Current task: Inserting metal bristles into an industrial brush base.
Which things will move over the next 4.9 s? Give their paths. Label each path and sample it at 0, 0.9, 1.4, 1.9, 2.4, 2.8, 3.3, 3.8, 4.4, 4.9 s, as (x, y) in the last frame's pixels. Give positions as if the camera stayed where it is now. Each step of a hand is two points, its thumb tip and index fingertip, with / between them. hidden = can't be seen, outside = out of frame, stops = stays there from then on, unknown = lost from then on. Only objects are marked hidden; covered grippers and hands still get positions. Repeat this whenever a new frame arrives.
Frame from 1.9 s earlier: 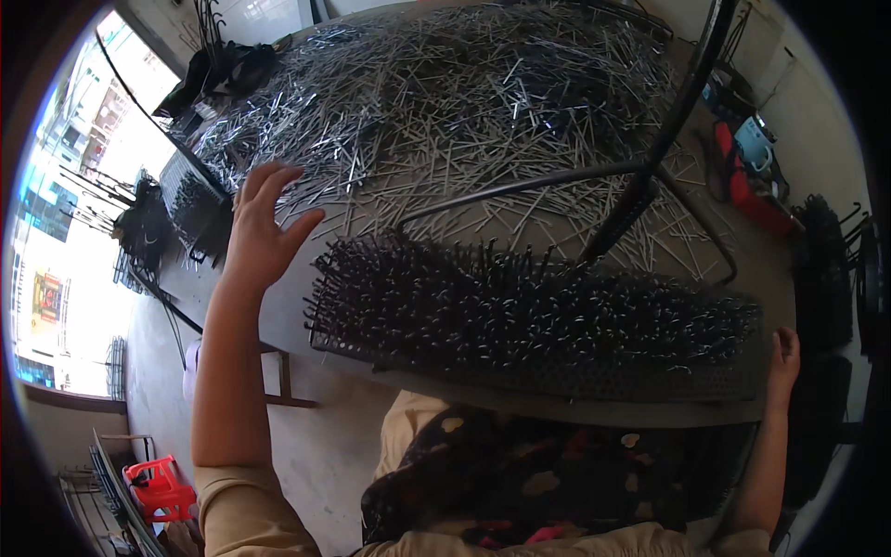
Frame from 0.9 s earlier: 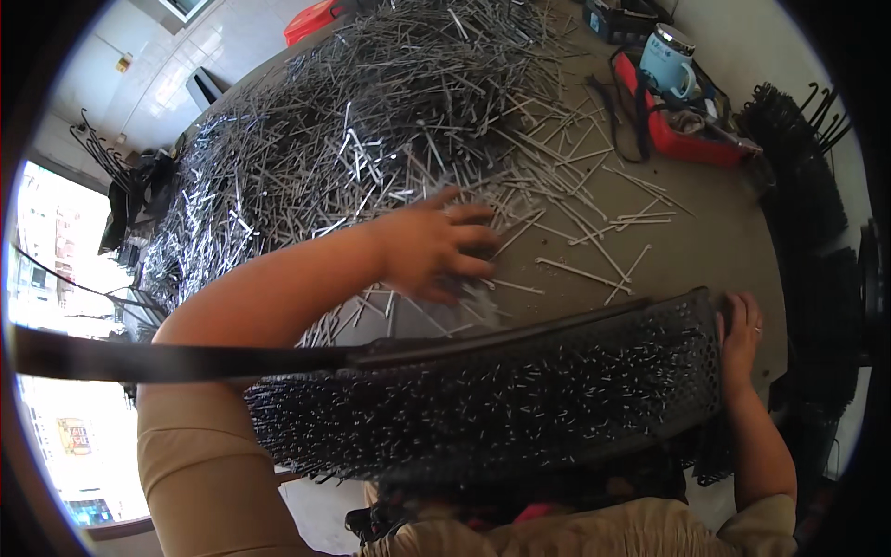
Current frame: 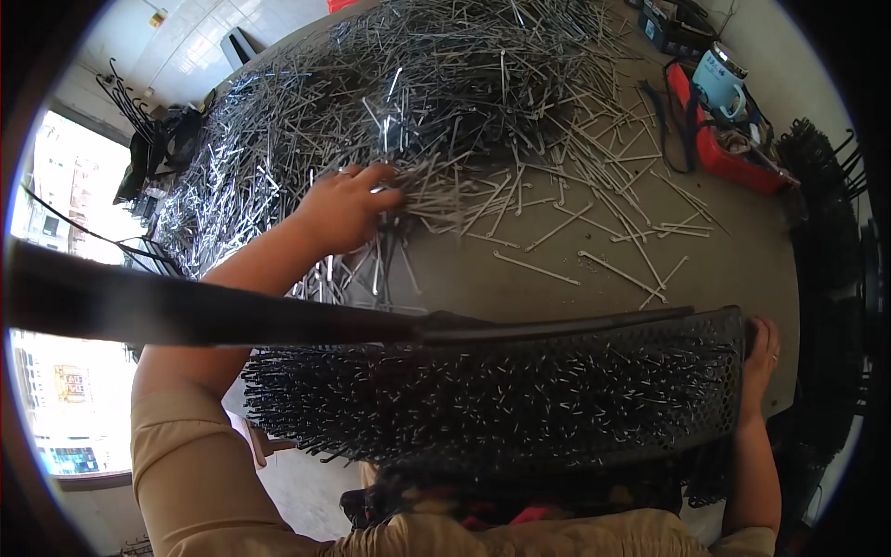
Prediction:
bundle of metal bristles: (425, 199) (394, 213) (392, 201) (374, 199) (358, 197) (347, 196) (348, 192) (343, 192) (299, 158) (267, 135)
left hand: (373, 223)/(396, 197) (378, 228)/(339, 180) (368, 223)/(343, 184) (321, 204)/(308, 154) (354, 217)/(314, 191) (351, 217)/(320, 190) (351, 217)/(321, 193) (327, 211)/(322, 199) (264, 174)/(272, 155) (288, 121)/(286, 113)

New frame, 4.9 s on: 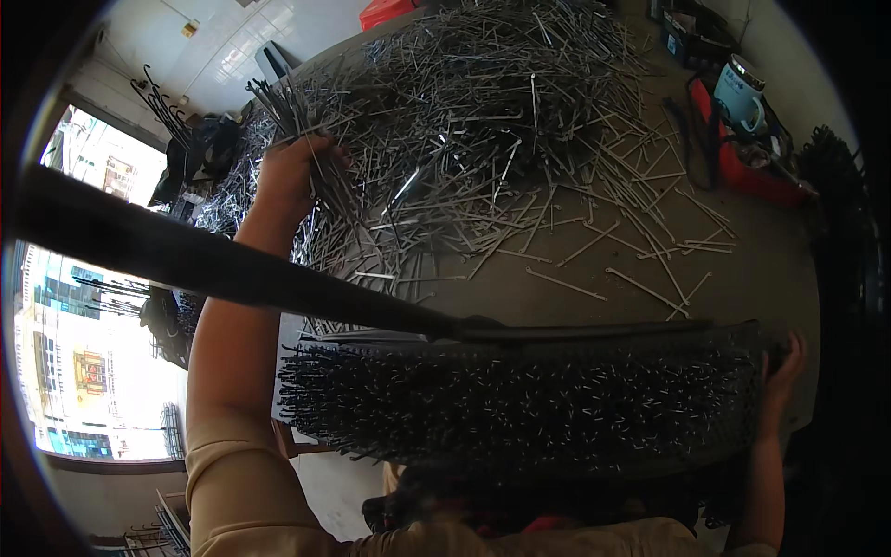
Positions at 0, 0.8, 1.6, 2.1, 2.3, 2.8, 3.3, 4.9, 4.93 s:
bundle of metal bristles: (309, 150) (342, 206) (243, 338) (267, 328) (249, 325) (271, 324) (228, 329) (496, 510) (496, 510)
left hand: (330, 138)/(327, 130) (330, 227)/(333, 206) (269, 331)/(256, 336) (281, 324)/(258, 318) (266, 316)/(246, 309) (288, 321)/(284, 320) (225, 312)/(230, 314) (516, 531)/(515, 521) (516, 531)/(515, 521)
right hand: (774, 351)/(793, 332) (770, 354)/(781, 338) (770, 337)/(793, 313) (770, 336)/(794, 310) (770, 332)/(795, 307) (775, 335)/(798, 313) (788, 312)/(792, 304) (537, 456)/(536, 450) (537, 455)/(535, 448)

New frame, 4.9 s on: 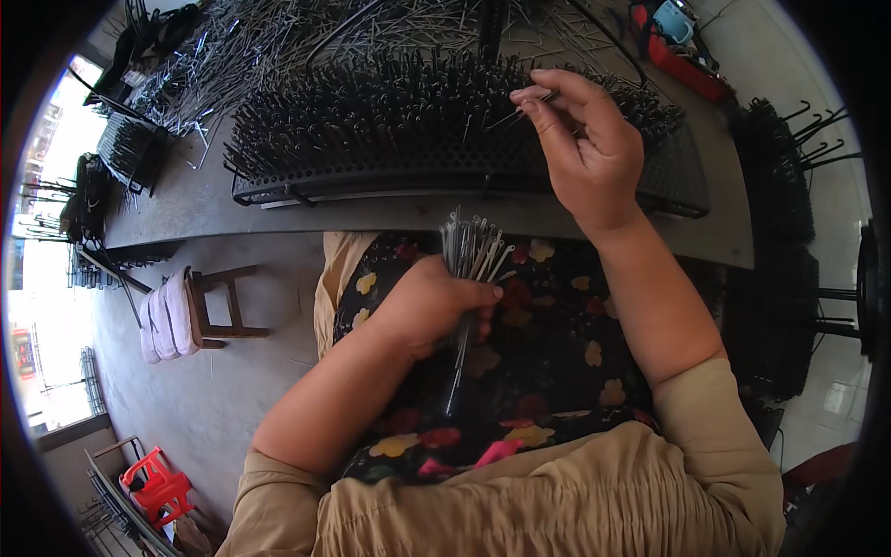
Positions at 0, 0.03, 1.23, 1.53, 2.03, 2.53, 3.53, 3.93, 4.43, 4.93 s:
bundle of metal bristles: (469, 267) (469, 267) (445, 251) (444, 253) (445, 251) (446, 251) (411, 245) (410, 244) (424, 251) (424, 251)
few thin metal bristles: (526, 109) (527, 107) (475, 100) (483, 99) (488, 105) (489, 106) hidden hidden hidden hidden
single metal bristle: hidden hidden hidden hidden hidden hidden (446, 344) (442, 331) (552, 104) hidden
left hand: (498, 294)/(492, 286) (498, 294)/(492, 286) (474, 276)/(471, 268) (474, 277)/(471, 268) (477, 272)/(471, 269) (477, 272)/(470, 270) (433, 230)/(436, 239) (424, 219)/(429, 235) (442, 231)/(445, 240) unknown
right hand: (534, 103)/(538, 75) (533, 102)/(537, 74) (488, 95)/(472, 64) (495, 94)/(484, 66) (499, 94)/(487, 68) (503, 94)/(485, 71) (510, 112)/(501, 95) (465, 331)/(438, 328) (534, 112)/(541, 84) (532, 102)/(530, 74)

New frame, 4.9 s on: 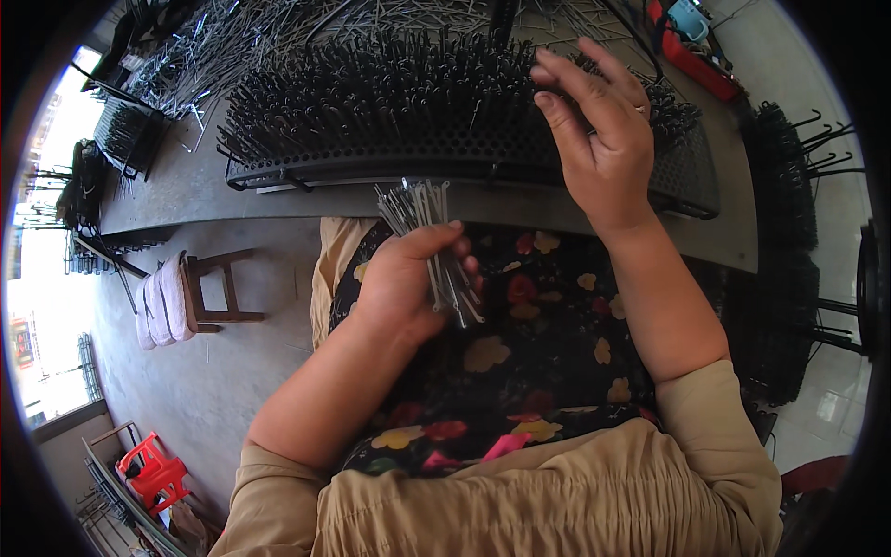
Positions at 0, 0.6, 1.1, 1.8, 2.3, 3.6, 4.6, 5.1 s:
bundle of metal bristles: (427, 241) (427, 241) (434, 232) (449, 244) (467, 252) (466, 251) (497, 310) (503, 215)
few thin metal bristles: hidden hidden hidden (547, 253) (588, 104) hidden hidden hidden
right hand: (547, 90)/(547, 60) (512, 171)/(499, 152) (487, 325)/(462, 316) (566, 246)/(565, 223) (614, 96)/(620, 81) (564, 100)/(555, 83) (498, 286)/(516, 284) (552, 200)/(550, 165)

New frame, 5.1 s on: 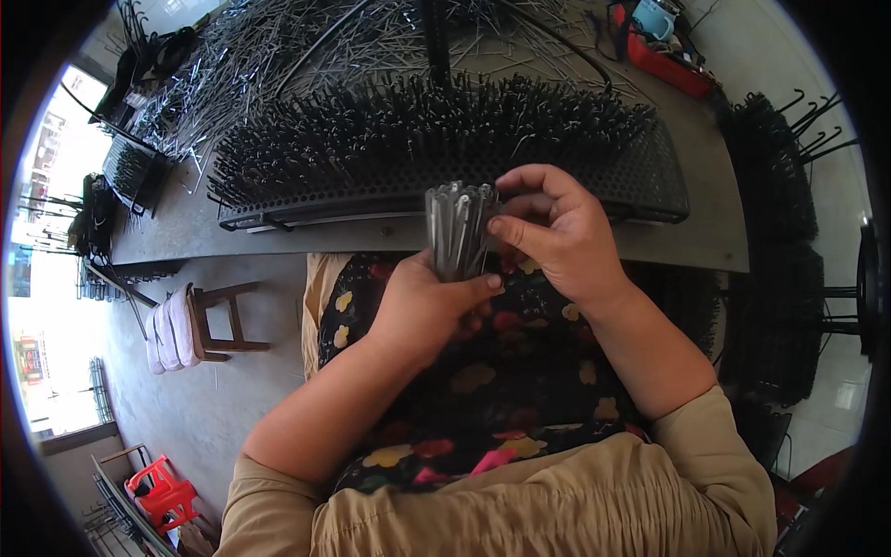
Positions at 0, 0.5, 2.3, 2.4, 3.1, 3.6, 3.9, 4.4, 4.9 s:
bundle of metal bristles: (458, 244) (430, 243) (428, 250) (427, 250) (437, 251) (430, 251) (427, 252) (432, 253) (434, 255)
few thin metal bristles: (490, 230) (551, 135) hidden hidden (554, 128) (536, 131) (550, 132) (574, 136) (546, 126)
left hand: (496, 279)/(484, 277) (463, 274)/(459, 264) (464, 273)/(464, 275) (465, 273)/(465, 274) (468, 277)/(464, 264) (461, 276)/(462, 266) (458, 275)/(456, 267) (468, 276)/(469, 271) (470, 279)/(467, 273)
right hand: (498, 225)/(499, 191) (556, 132)/(581, 117) (529, 150)/(530, 129) (528, 155)/(530, 130) (558, 129)/(579, 106) (548, 128)/(549, 110) (547, 139)/(545, 120) (571, 147)/(601, 109) (547, 137)/(552, 102)

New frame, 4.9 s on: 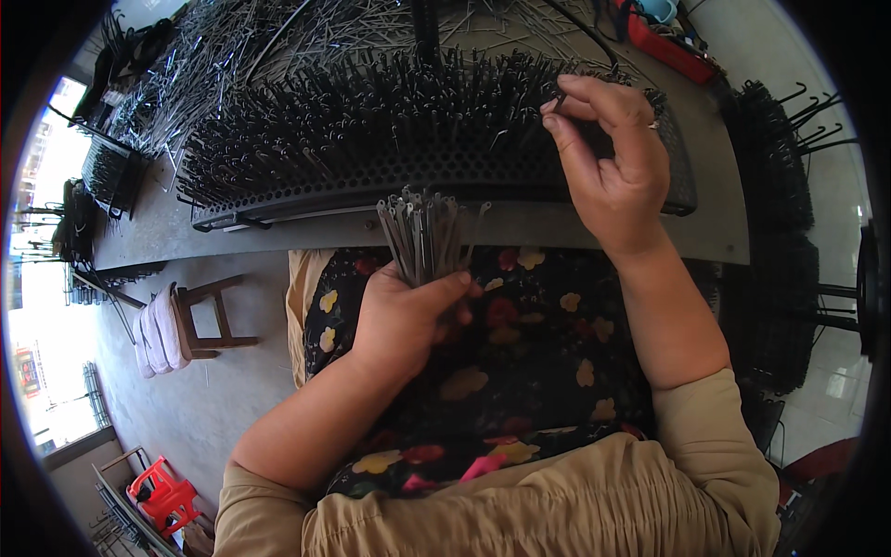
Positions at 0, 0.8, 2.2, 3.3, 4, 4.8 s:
bundle of metal bristles: (425, 249) (428, 248) (433, 249) (438, 254) (437, 251) (480, 285)
few thin metal bristles: hidden hidden hidden (487, 245) (613, 142) hidden
left hand: (465, 275)/(461, 268) (463, 274)/(457, 268) (470, 277)/(468, 269) (472, 278)/(471, 267) (471, 279)/(464, 277) (509, 334)/(508, 306)
right hand: (552, 121)/(561, 82) (574, 104)/(567, 92) (530, 196)/(538, 174) (493, 243)/(500, 219) (646, 144)/(658, 134) (537, 247)/(512, 163)

